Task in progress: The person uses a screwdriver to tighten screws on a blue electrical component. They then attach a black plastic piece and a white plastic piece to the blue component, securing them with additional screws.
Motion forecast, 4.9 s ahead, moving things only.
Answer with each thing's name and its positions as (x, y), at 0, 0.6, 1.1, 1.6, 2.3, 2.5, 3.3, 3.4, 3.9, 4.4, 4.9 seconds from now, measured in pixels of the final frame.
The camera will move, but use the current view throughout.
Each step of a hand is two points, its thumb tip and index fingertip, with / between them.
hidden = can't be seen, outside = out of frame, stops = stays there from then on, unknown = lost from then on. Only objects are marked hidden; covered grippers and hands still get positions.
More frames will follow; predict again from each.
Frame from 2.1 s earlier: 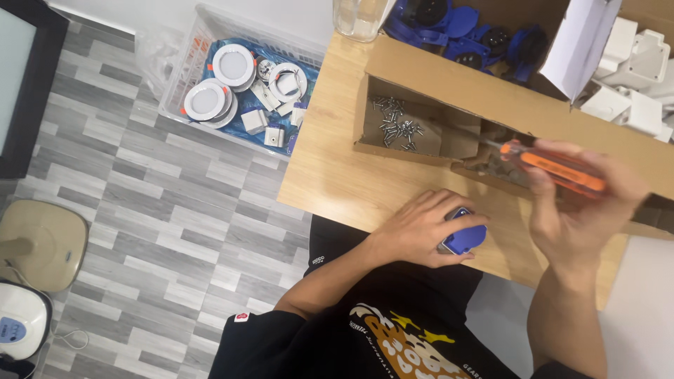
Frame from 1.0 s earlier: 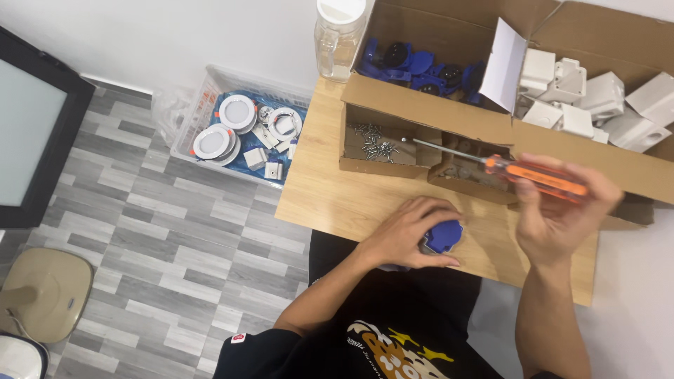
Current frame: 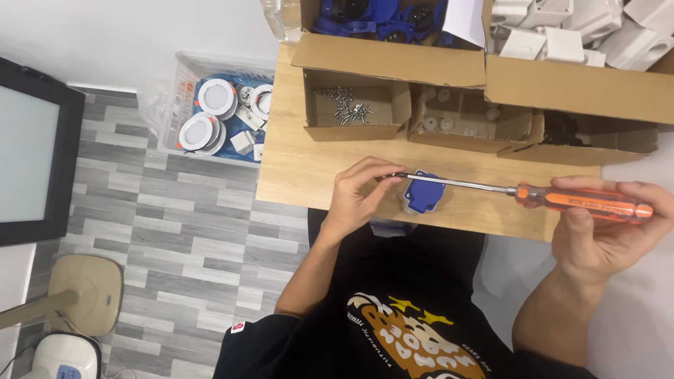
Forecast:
orange-handled screwdriver: (542, 196) (573, 208) (558, 210) (525, 193) (520, 191) (524, 190) (518, 198) stops
small silver screw: (397, 175) (415, 200) (448, 202) (443, 193) (444, 195) (446, 191) stops
left hand: (399, 180)/(403, 170) (437, 222)/(436, 186) (418, 215)/(445, 180) (435, 223)/(439, 181) stops
right hand: (576, 207)/(627, 190) (622, 216)/(602, 184) (582, 222)/(648, 190) (538, 211)/(583, 166) (489, 215)/(550, 150) (546, 209)/(566, 154) (546, 211)/(556, 178) (530, 222)/(554, 176) (480, 220)/(552, 180) (507, 225)/(542, 179) (535, 226)/(545, 171)

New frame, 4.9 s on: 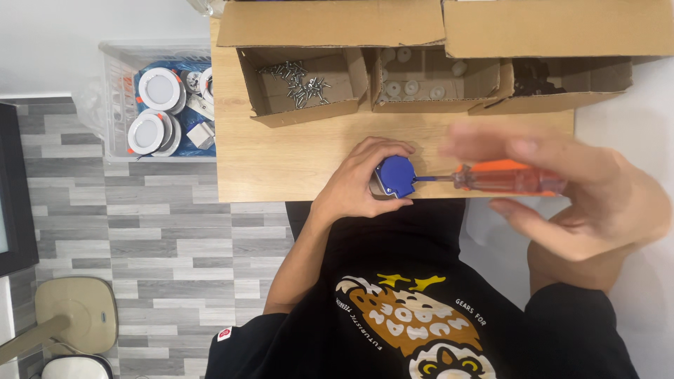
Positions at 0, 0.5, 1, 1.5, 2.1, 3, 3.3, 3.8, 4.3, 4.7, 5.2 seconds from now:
orange-handled screwdriver: (484, 178) (483, 176) (485, 182) (482, 177) (480, 178) (472, 184) (473, 190) (472, 181) (580, 198) (504, 207) (460, 223)
blue and white assembled socket: (394, 177) (394, 177) (394, 178) (393, 178) (394, 177) (394, 178) (394, 178) (396, 178) (397, 179) (396, 178) (406, 189)
left hand: (414, 204)/(410, 158) (414, 205)/(409, 159) (415, 204)/(409, 158) (414, 205)/(410, 159) (416, 205)/(410, 159) (415, 206)/(410, 158) (416, 206)/(410, 158) (415, 207)/(411, 157) (418, 205)/(409, 160) (417, 203)/(409, 157) (413, 223)/(411, 168)
right hand: (509, 202)/(513, 152) (445, 192)/(511, 140) (495, 197)/(510, 159) (455, 210)/(497, 152) (443, 190)/(499, 152) (442, 206)/(479, 160) (487, 195)/(483, 168) (440, 213)/(492, 146) (562, 207)/outside (504, 169)/(494, 141) (450, 183)/(427, 161)

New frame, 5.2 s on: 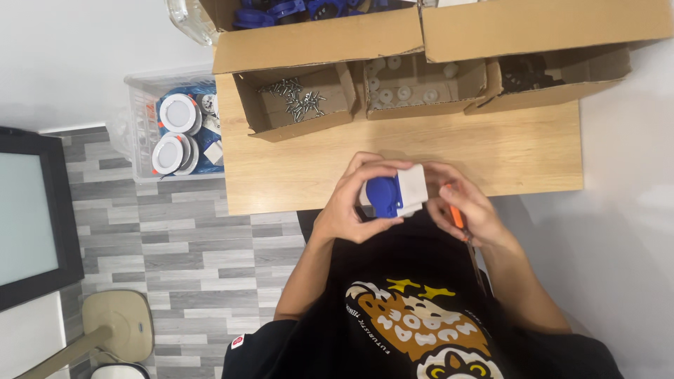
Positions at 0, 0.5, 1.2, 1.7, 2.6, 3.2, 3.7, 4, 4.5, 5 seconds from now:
orange-handled screwdriver: (459, 223) (454, 220) (448, 226) (444, 225) (441, 218) (436, 224) (440, 212) (442, 218) (439, 220) (469, 198)
blue and white assembled socket: (396, 193) (410, 208) (396, 219) (401, 215) (402, 204) (395, 210) (397, 203) (399, 206) (392, 206) (305, 193)
left hand: (406, 226)/(399, 172) (401, 245)/(401, 173) (394, 247)/(395, 196) (395, 259)/(384, 174) (394, 234)/(383, 172) (391, 219)/(389, 186) (390, 226)/(390, 179) (395, 235)/(387, 175) (388, 218)/(390, 180) (312, 219)/(289, 174)
right hand: (445, 184)/(423, 163) (425, 233)/(427, 175) (452, 218)/(425, 171) (413, 241)/(417, 190) (415, 227)/(415, 174) (411, 233)/(411, 186) (416, 217)/(416, 169) (417, 225)/(421, 182) (405, 235)/(412, 180) (429, 185)/(440, 179)

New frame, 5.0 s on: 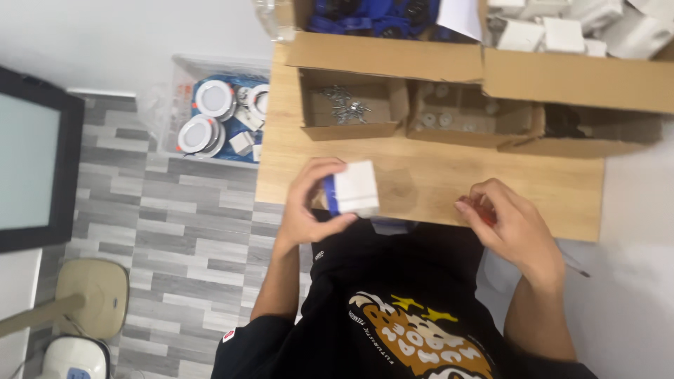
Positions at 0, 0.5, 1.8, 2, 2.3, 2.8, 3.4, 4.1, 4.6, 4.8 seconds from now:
orange-handled screwdriver: (500, 226) (483, 177) (487, 172) (492, 174) stops
blue and white assembled socket: (352, 191) (164, 135) hidden hidden hidden hidden hidden hidden hidden hidden
left hand: (352, 217)/(342, 170) (158, 147)/(144, 126) (226, 75)/(217, 70) (260, 17)/outside outside (365, 21)/outside unknown
right hand: (462, 207)/(474, 204) (437, 172)/(447, 167) (435, 168)/(443, 162) (441, 170)/(447, 162) (447, 173)/(455, 160) (454, 170)/(461, 157) (472, 167)/(477, 161) (572, 118)/(576, 125) (542, 129)/(580, 121) (576, 127)/(591, 112)

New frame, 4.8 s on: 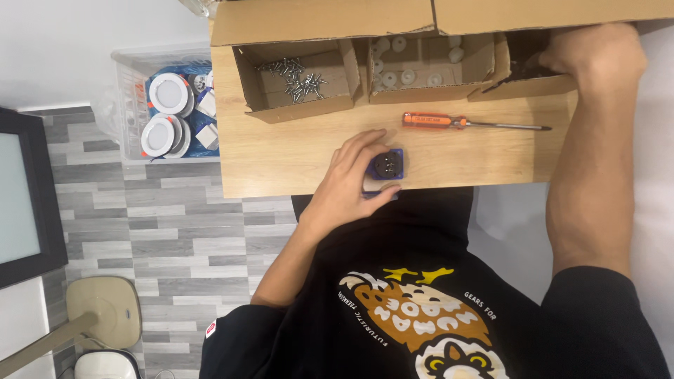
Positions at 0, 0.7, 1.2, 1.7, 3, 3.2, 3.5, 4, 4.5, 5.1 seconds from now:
black plastic gasket: hidden hidden (552, 101) (423, 152) (395, 160) (396, 161) (394, 161) (394, 161) (394, 164) (394, 167)
left hand: (397, 189)/(388, 153) (397, 191)/(383, 152) (401, 192)/(374, 138) (385, 178)/(382, 166) (381, 170)/(387, 167) (382, 169)/(387, 167) (381, 170)/(386, 170) (382, 169)/(386, 164) (377, 175)/(381, 174) (390, 196)/(385, 175)
right hand: (545, 60)/(560, 39) (572, 33)/(561, 28) (573, 84)/(574, 82) (443, 159)/(456, 137) (406, 170)/(405, 167) (407, 171)/(406, 168) (406, 171)/(404, 168) (404, 169)/(403, 165) (404, 174)/(402, 171) (410, 180)/(405, 177)

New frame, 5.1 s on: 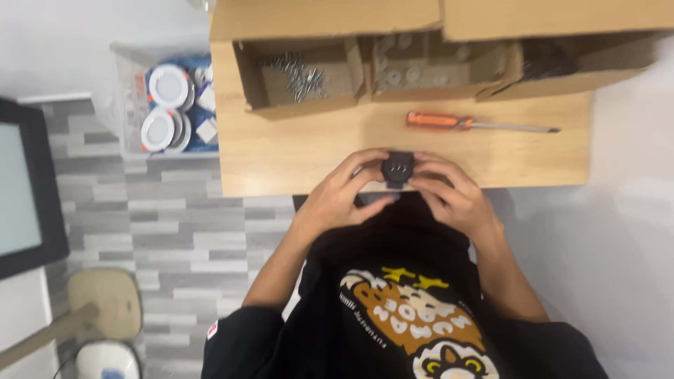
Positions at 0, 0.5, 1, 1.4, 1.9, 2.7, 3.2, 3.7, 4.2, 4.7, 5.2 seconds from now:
blue socket cover with black terminal block: (398, 169) (397, 176) (392, 174) (382, 172) (377, 163) (343, 148) (409, 169) (420, 167) stops
black plastic gasket: (398, 168) (398, 175) (393, 173) (383, 172) (377, 164) (346, 146) hidden hidden hidden hidden hidden
white plastic socket housing: hidden hidden outside (534, 75) (430, 168) (415, 168) (427, 169) (428, 171) (428, 169) (426, 166) (421, 173)
left hand: (394, 198)/(388, 177) (396, 198)/(398, 156) (392, 197)/(389, 153) (388, 192)/(375, 149) (385, 183)/(369, 143) (353, 178)/(329, 123) (419, 195)/(410, 150) (427, 188)/(427, 156) (425, 190)/(423, 164) (418, 181)/(427, 159) (418, 188)/(420, 162)
right hand: (414, 182)/(409, 179) outside outside (504, 126)/(562, 56) (419, 189)/(445, 163) (405, 187)/(423, 142) (410, 189)/(424, 140) (408, 189)/(423, 140) (407, 183)/(422, 142) (410, 179)/(414, 162) (449, 154)/(439, 135)

